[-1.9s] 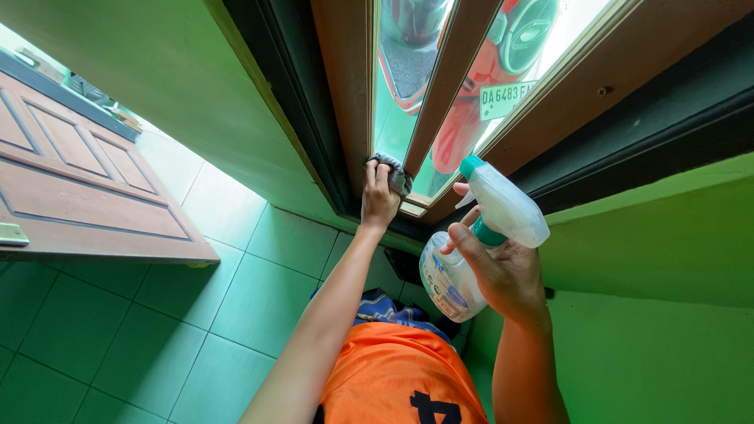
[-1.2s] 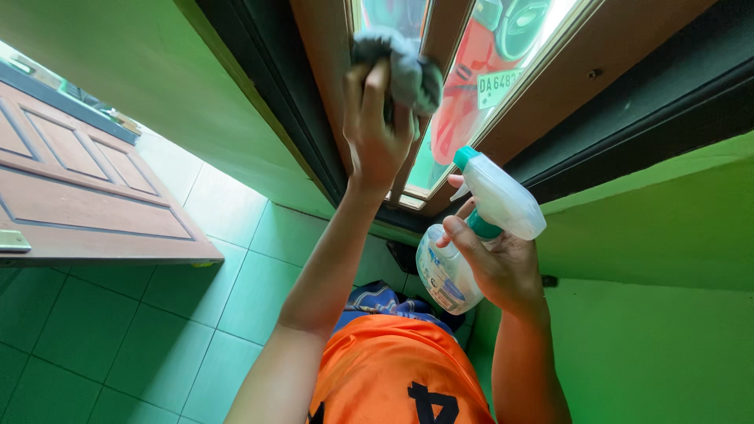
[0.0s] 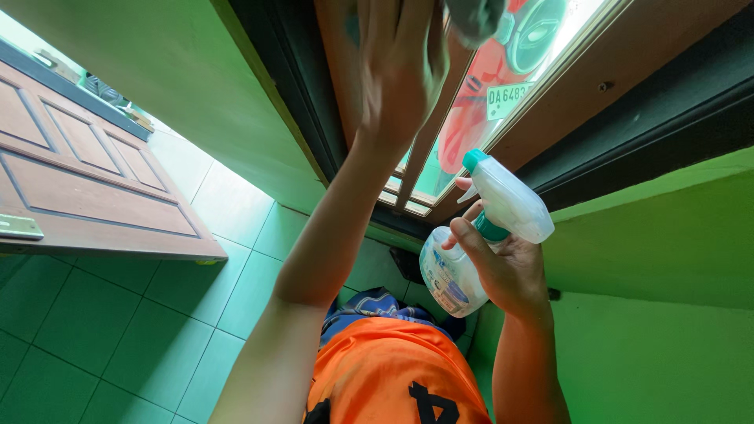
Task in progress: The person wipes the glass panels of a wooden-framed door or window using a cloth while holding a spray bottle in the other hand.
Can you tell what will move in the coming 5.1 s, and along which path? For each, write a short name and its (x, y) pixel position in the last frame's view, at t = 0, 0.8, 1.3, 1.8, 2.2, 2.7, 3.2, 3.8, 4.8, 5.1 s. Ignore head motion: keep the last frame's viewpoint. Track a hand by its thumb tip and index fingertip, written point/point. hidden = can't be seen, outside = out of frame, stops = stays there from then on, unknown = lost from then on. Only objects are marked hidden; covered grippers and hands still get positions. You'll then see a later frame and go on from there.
grey cloth: (474, 19) (398, 169) (477, 4) (397, 163) (401, 145) (417, 70) (401, 181) (379, 185) (339, 201) (256, 248)
clear spray bottle with teal nozzle: (483, 234) (480, 236) (481, 234) (482, 236) (483, 236) (484, 234) (492, 246) (501, 238) (452, 237) (343, 261)
left hand: (433, 18)/outside (396, 170)/(394, 157) (431, 6)/outside (395, 175)/(398, 155) (405, 147)/(392, 126) (415, 93)/(406, 56) (399, 182)/(396, 168) (359, 165)/(373, 165) (314, 186)/(322, 185) (229, 238)/(241, 230)
right hand: (454, 223)/(464, 178) (454, 224)/(461, 181) (453, 224)/(461, 181) (457, 226)/(465, 184) (456, 223)/(465, 181) (455, 222)/(462, 181) (469, 232)/(478, 194) (474, 216)/(479, 187) (421, 226)/(421, 195) (310, 260)/(305, 229)

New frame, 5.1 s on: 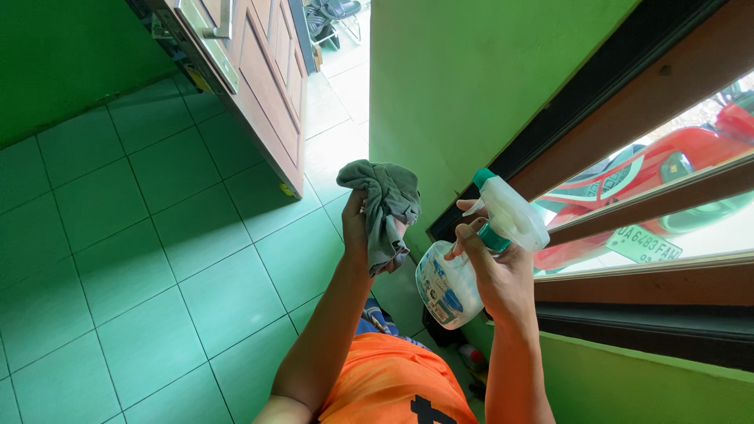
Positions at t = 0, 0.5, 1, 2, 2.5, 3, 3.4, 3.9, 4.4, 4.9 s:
grey cloth: (385, 204) (453, 220) (548, 210) outside outside outside (712, 208) (677, 213) (650, 217) (629, 220)
clear spray bottle with teal nozzle: (484, 245) (575, 275) outside outside (743, 319) (727, 317) (732, 327) (734, 326) (722, 311) (711, 324)
left hand: (369, 185)/(384, 183) (443, 193)/(449, 197) (537, 180)/(551, 191) outside unknown
right hand: (460, 229)/(463, 204) (555, 249)/(570, 222) (748, 263)/outside (746, 284)/outside (720, 275)/outside (704, 279)/outside (711, 287)/outside (704, 285)/(728, 272) (695, 276)/(742, 262) (688, 287)/(732, 272)

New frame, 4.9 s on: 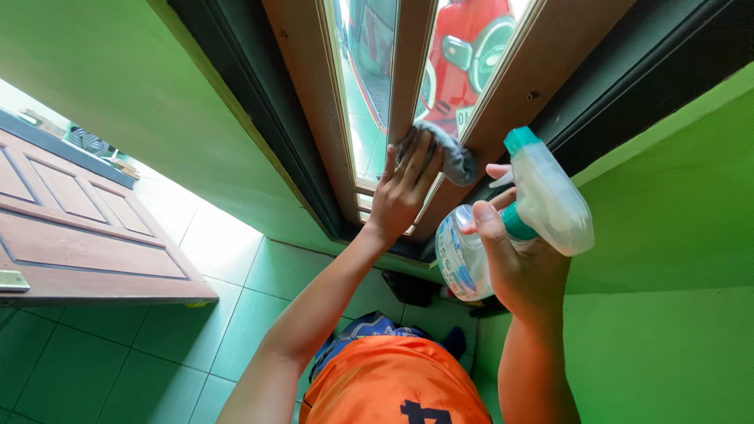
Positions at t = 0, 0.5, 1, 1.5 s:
grey cloth: (445, 151) (506, 62) (432, 180) (513, 53)
clear spray bottle with teal nozzle: (511, 224) (524, 223) (519, 240) (515, 233)
left hand: (425, 170)/(439, 143) (469, 95)/(488, 56) (426, 193)/(432, 175) (484, 78)/(493, 44)
right hand: (480, 203)/(500, 171) (495, 205)/(518, 168) (487, 220)/(507, 187) (487, 221)/(510, 187)

